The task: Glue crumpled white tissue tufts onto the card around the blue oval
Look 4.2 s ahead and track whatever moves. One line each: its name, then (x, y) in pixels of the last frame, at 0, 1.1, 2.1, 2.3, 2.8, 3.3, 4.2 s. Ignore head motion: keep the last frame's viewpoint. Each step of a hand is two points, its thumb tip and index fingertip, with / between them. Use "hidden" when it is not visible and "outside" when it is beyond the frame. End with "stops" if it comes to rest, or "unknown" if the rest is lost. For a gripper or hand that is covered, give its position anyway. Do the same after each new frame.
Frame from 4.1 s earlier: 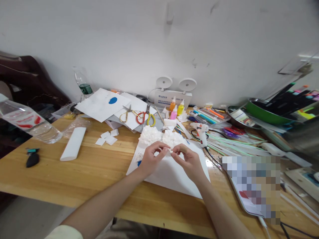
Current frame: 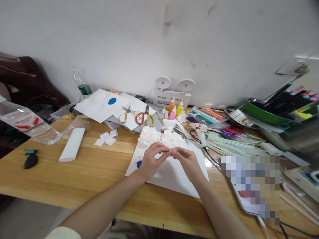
small white tissue tuft: (170, 151) (171, 150) (171, 151) (171, 150) (162, 140) (145, 128) (160, 145)
white hot glue gun: (200, 131) (200, 131) (200, 131) (200, 131) (200, 131) (206, 129) (191, 147)
left hand: (170, 153)/(172, 153) (168, 153)/(171, 151) (171, 152)/(170, 153) (170, 151)/(170, 152) (161, 142)/(161, 143) (143, 129)/(144, 129) (158, 145)/(159, 148)
right hand: (172, 151)/(170, 155) (173, 152)/(170, 149) (172, 152)/(173, 154) (172, 152)/(173, 154) (196, 137)/(200, 136) (201, 129)/(204, 134) (184, 157)/(186, 163)

